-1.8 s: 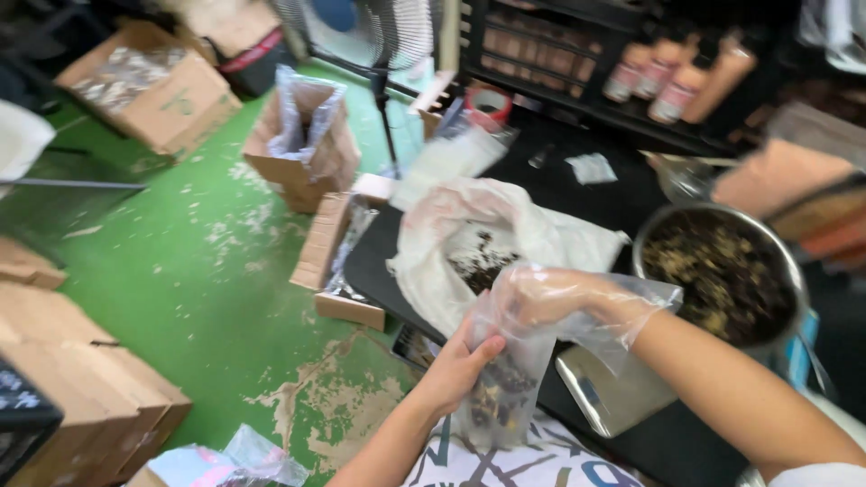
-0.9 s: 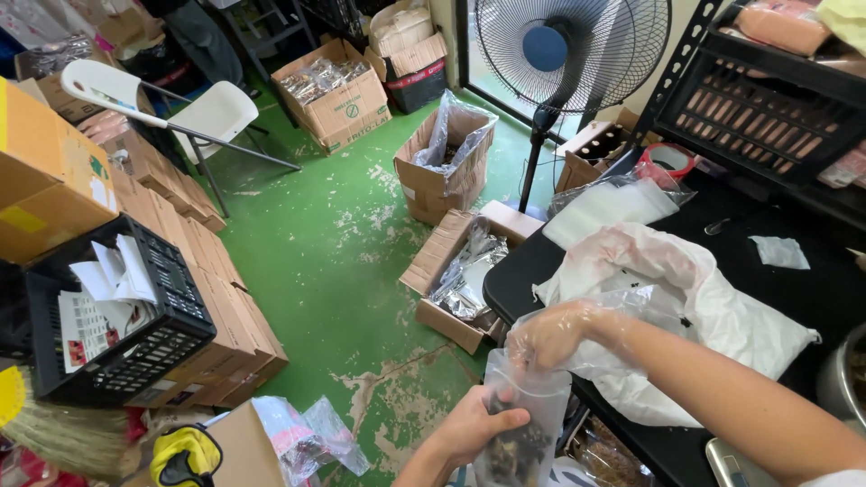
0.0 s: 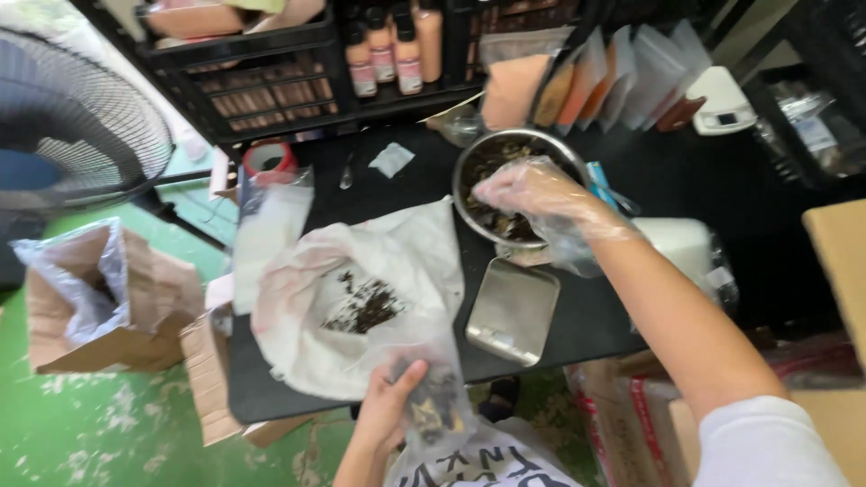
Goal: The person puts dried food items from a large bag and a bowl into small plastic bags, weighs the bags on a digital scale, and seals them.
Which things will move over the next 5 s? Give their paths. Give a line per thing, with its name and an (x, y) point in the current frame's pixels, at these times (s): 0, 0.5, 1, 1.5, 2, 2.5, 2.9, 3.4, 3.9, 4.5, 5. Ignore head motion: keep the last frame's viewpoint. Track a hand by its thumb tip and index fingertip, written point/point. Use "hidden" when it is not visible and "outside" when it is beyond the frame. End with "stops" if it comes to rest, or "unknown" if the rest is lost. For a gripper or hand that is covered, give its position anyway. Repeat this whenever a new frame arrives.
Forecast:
translucent pouch of dried food: (426, 390) (480, 311) (470, 312) (494, 303) (505, 334) (508, 349) (484, 345) (480, 335) (469, 343) (474, 340) (477, 340)
left hand: (425, 363)/(429, 357) (473, 292)/(478, 291) (464, 291)/(466, 288) (496, 284)/(501, 281) (514, 320)/(515, 312) (528, 346)/(519, 332) (495, 325)/(498, 317) (485, 316)/(487, 307) (469, 324)/(468, 318) (476, 318)/(478, 311) (479, 319)/(480, 309)
right hand: (485, 201)/(475, 201) (501, 217)/(504, 218) (491, 225)/(489, 230) (505, 207)/(492, 195) (509, 279)/(489, 276) (512, 308)/(500, 303) (506, 194)/(517, 200) (491, 203)/(494, 211) (480, 206)/(466, 198) (487, 176)/(488, 179) (506, 197)/(511, 198)

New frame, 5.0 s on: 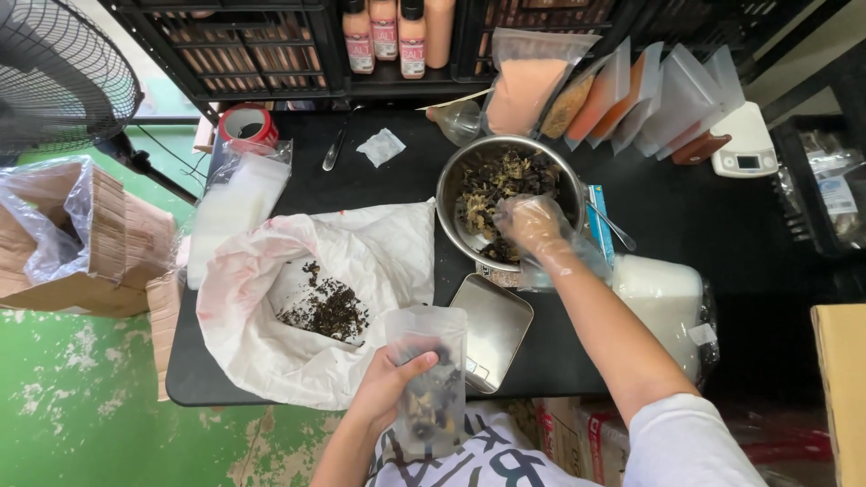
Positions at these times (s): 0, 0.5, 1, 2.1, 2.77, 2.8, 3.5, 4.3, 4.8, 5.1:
translucent pouch of dried food: (429, 379) (419, 389) (434, 384) (378, 422) (397, 438) (397, 440) (407, 422) (479, 333) (485, 329) (485, 329)
left hand: (435, 357)/(439, 343) (424, 366)/(430, 353) (440, 360)/(445, 346) (341, 375)/(371, 361) (361, 375)/(387, 342) (358, 373)/(382, 339) (385, 355)/(408, 338) (470, 352)/(472, 321) (456, 354)/(450, 285) (464, 358)/(457, 283)
right hand: (494, 216)/(500, 217) (494, 234)/(500, 238) (484, 216)/(488, 212) (387, 374)/(382, 374) (381, 389)/(388, 389) (381, 394)/(389, 394) (387, 389)/(399, 372) (474, 345)/(469, 334) (561, 353)/(548, 340) (551, 352)/(553, 344)

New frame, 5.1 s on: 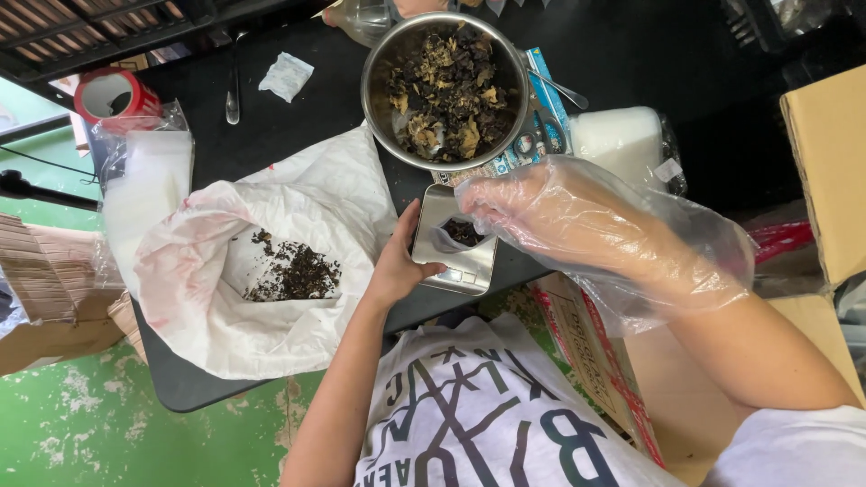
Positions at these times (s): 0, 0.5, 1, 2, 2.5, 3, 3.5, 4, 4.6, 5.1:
translucent pouch of dried food: (459, 235) (457, 238) (470, 315) (450, 260) (511, 239) (570, 215) (575, 210) stops
empty translucent pouch: hidden hidden hidden hidden hidden hidden hidden (165, 224) (155, 227) (84, 241)
large white sack: (267, 268) (267, 268) (267, 268) (267, 268) (267, 268) (267, 268) (267, 268) (322, 268) (301, 241) (310, 249)
left hand: (447, 271)/(416, 199) (481, 268)/(462, 209) (486, 270)/(477, 282) (429, 211)/(444, 218) (508, 195)/(515, 197) (500, 211)/(501, 194) (190, 251)/(167, 247) (184, 290)/(164, 257) (177, 263)/(173, 262) (171, 251)/(162, 248)
right hand: (529, 236)/(529, 228) (473, 230)/(476, 232) (450, 241)/(447, 242) (491, 238)/(486, 236) (557, 243)/(560, 236) (559, 232)/(586, 210) (262, 290)/(246, 259) (218, 316)/(179, 274) (209, 301)/(164, 261) (138, 251)/(160, 253)

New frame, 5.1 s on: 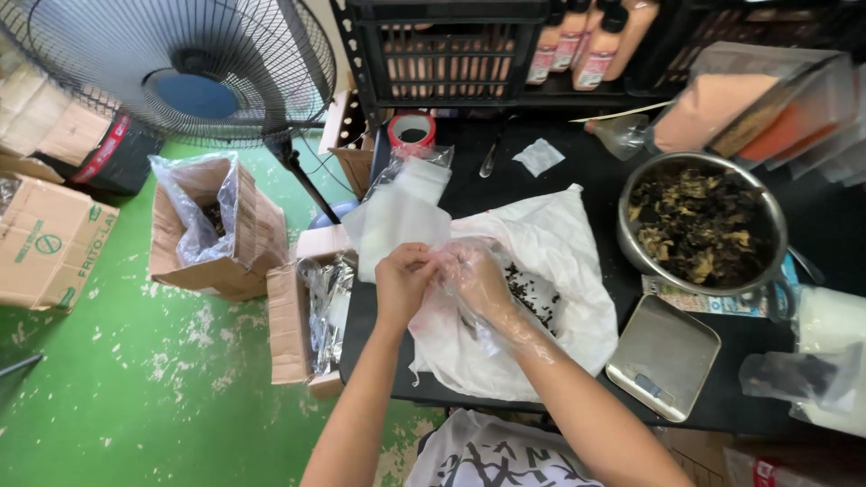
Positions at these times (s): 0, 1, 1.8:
empty translucent pouch: (399, 230) (468, 268) (513, 295)
left hand: (439, 261)/(432, 256) (488, 278)/(478, 276) (443, 289)/(455, 284)
right hand: (434, 253)/(438, 260) (495, 291)/(493, 292) (571, 322)/(552, 282)

